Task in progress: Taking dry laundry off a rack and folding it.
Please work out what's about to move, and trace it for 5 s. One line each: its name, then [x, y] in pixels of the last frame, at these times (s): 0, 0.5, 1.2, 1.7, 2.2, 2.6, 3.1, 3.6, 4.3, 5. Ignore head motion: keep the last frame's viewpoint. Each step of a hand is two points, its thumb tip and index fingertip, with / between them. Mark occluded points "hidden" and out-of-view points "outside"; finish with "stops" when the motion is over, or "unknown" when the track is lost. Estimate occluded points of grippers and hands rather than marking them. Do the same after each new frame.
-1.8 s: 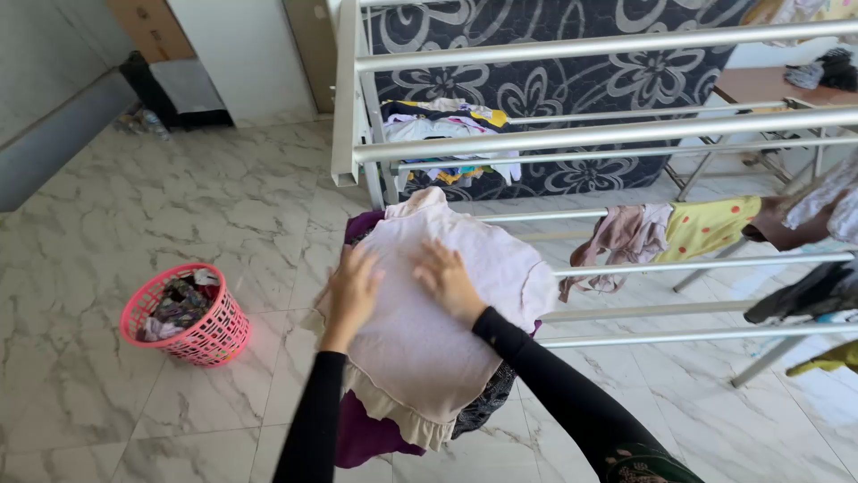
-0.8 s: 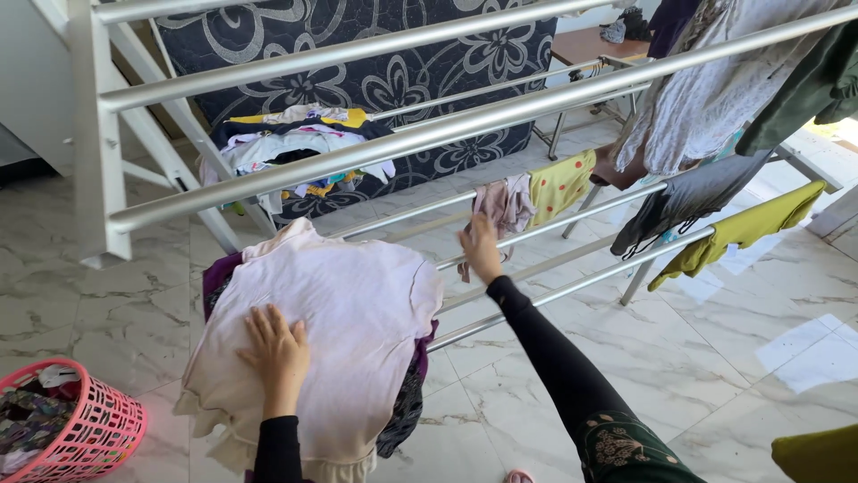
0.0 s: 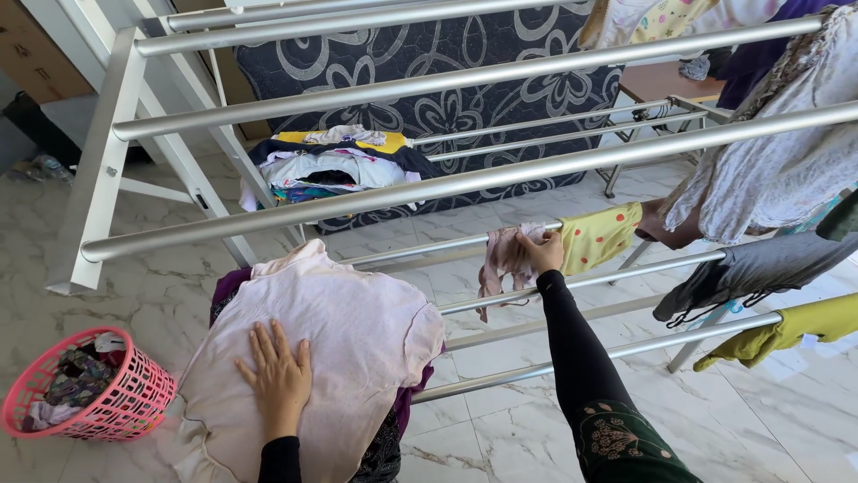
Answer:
pink and tan garment: [512, 256] [480, 269] [442, 286] [460, 278] [337, 297] [349, 337] [352, 345] [307, 350] stops
left hand: [305, 343]/[272, 321] [307, 346]/[272, 324] [459, 330]/[388, 278] [442, 282]/[435, 258] [228, 315]/[267, 287] [277, 347]/[262, 313] [305, 346]/[300, 324] [305, 357]/[279, 329] [435, 327]/[420, 292] [532, 289]/[506, 262]
right hand: [519, 235]/[547, 234] [485, 249]/[493, 258] [467, 259]/[453, 247] [502, 250]/[484, 230] [296, 295]/[304, 285] [243, 408]/[254, 383] [296, 389]/[290, 371] [344, 358]/[357, 311] [600, 287]/[618, 270] [606, 227]/[624, 221]

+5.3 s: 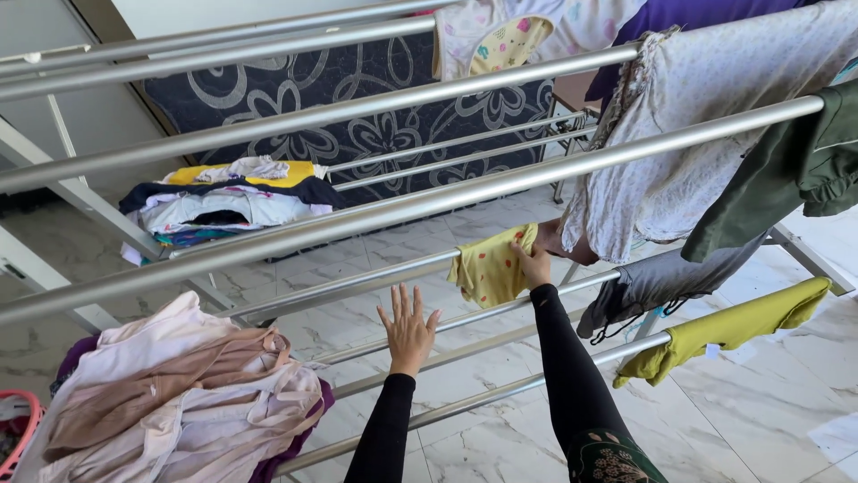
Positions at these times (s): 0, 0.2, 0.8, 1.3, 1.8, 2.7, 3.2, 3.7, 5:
yellow polka-dot shorts: [492, 266] [494, 263] [426, 378] [327, 286] [200, 390] [195, 406] stops
dark green shorts: [791, 161] [791, 161] [791, 161] [791, 161] [791, 161] [791, 161] [791, 161] [791, 161] [679, 241]
left hand: [439, 311]/[416, 285] [438, 311]/[416, 284] [440, 348]/[418, 331] [257, 237]/[273, 224] [76, 412]/[89, 375] [192, 389]/[176, 354] [196, 373]/[179, 344] [435, 364]/[434, 318] [616, 401]/[610, 337]
right hand: [512, 242]/[516, 245] [528, 232]/[525, 237] [443, 308]/[461, 311] [416, 264]/[407, 240] outside outside/[177, 424] outside/[297, 444] [665, 309]/[696, 290] [644, 390]/[641, 379]

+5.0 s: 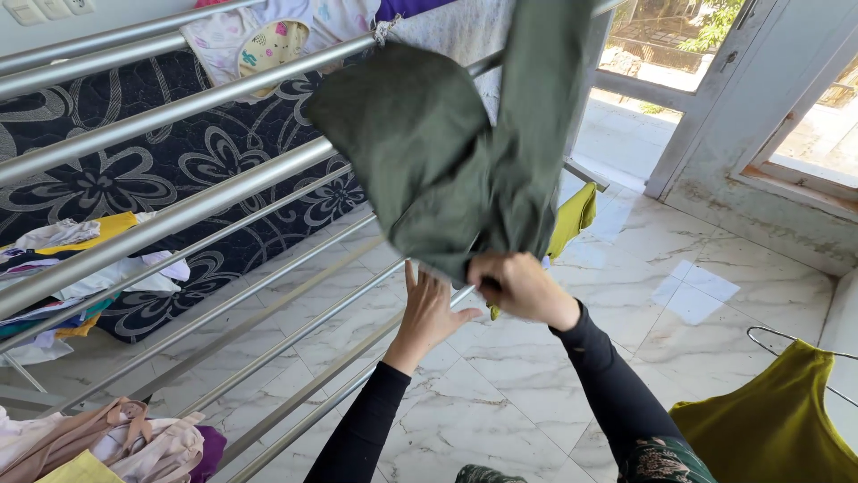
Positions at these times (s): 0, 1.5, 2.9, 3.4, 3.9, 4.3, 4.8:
dark green shorts: [463, 168] [384, 362] outside stops
white floral garment: [449, 34] [449, 34] [449, 34] [449, 34] [449, 34] [449, 34] [484, 94]
left hand: [480, 313]/[459, 265] [278, 440]/[272, 434] outside outside outside [321, 394]/[287, 355] [367, 341]/[337, 305]
right hand: [485, 291]/[480, 284] [407, 266]/[406, 251] outside outside/[89, 462] [282, 403]/[294, 355] [414, 263]/[429, 234] [405, 114]/[415, 80]

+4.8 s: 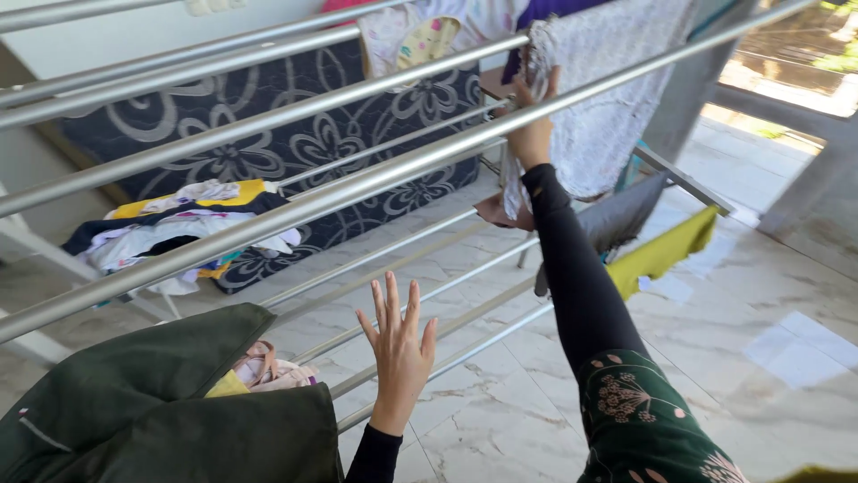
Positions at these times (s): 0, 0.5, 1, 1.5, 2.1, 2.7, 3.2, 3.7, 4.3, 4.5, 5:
white floral garment: [597, 94] [528, 91] [528, 176] [499, 351] [435, 313] [496, 260] [456, 274] [209, 411] [185, 452] stops
left hand: [436, 321]/[414, 282] [448, 303]/[430, 264] [490, 272]/[488, 224] [420, 302]/[420, 289] [389, 285]/[375, 267] [428, 310]/[410, 292] [412, 335]/[412, 330] outside/[163, 479] [70, 475]/[29, 455] [148, 432]/[121, 419] [151, 435]/[106, 435]
right hand: [503, 109]/[520, 76] [523, 149]/[541, 133] [521, 303]/[513, 279] [562, 320]/[566, 311] [451, 256]/[443, 223] [514, 241]/[534, 181] [419, 220]/[422, 175] [10, 471]/outside [85, 435]/[62, 410] [138, 425]/[129, 394] [240, 346]/[252, 319]

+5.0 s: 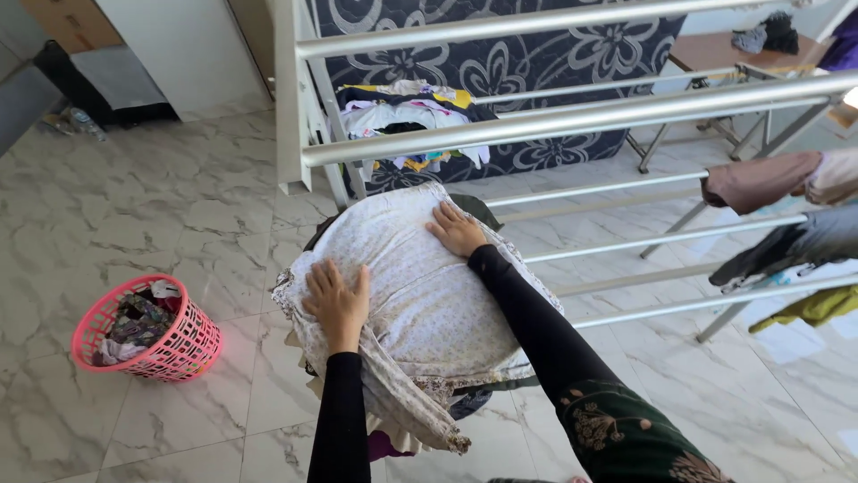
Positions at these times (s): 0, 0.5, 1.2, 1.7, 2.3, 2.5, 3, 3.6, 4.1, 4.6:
lime green shirt: [811, 307] [811, 307] [811, 307] [811, 307] outside outside outside [811, 225] [578, 268] [489, 265]
left hand: [364, 271]/[325, 259] [357, 273]/[318, 262] [337, 273]/[301, 260] [616, 273]/[612, 241] [748, 317]/[742, 282] [829, 340]/[804, 274] [797, 207]/[787, 227] [646, 118]/[635, 128] [454, 164]/[444, 169] [357, 168]/[359, 170]
right hand: [427, 227]/[433, 210] [387, 300]/[385, 267] [573, 297]/[594, 270] [752, 315]/[786, 294] [830, 283]/[829, 277] outside/[857, 251] [758, 286]/[827, 240] [779, 306]/[767, 303] [584, 289]/[567, 288] [415, 317]/[413, 305]

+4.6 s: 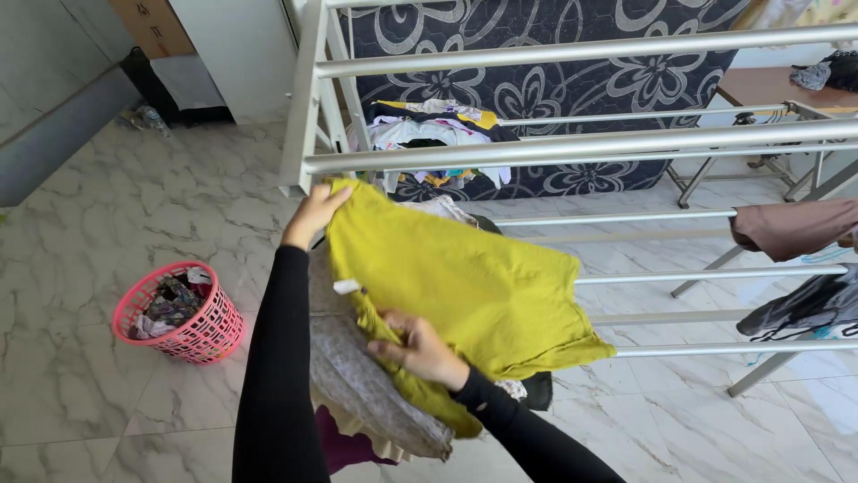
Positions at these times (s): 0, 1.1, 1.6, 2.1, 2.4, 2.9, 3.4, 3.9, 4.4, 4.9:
lime green shirt: [456, 295] [429, 299] [409, 310] [390, 315] [383, 297] stops
gray garment with black straps: [807, 307] [807, 307] [807, 307] [807, 307] [807, 307] [807, 307] [807, 307] [807, 307] [827, 285] [728, 300]
left hand: [349, 189]/[353, 191] [316, 212]/[307, 214] [306, 246]/[290, 256] [279, 239]/[265, 241] [292, 258]/[277, 246] [368, 291]/[357, 263] [393, 285]/[379, 254] [626, 313]/[619, 277] [665, 306]/[652, 279] [721, 280]/[716, 298]
right hand: [373, 340]/[374, 327] [533, 213]/[534, 210] [448, 279]/[450, 254] [394, 408]/[368, 416] [386, 393]/[349, 375] [431, 339]/[443, 296] [605, 337]/[634, 312] [727, 313]/[767, 294] [734, 288]/[775, 267] [724, 329]/[735, 295]

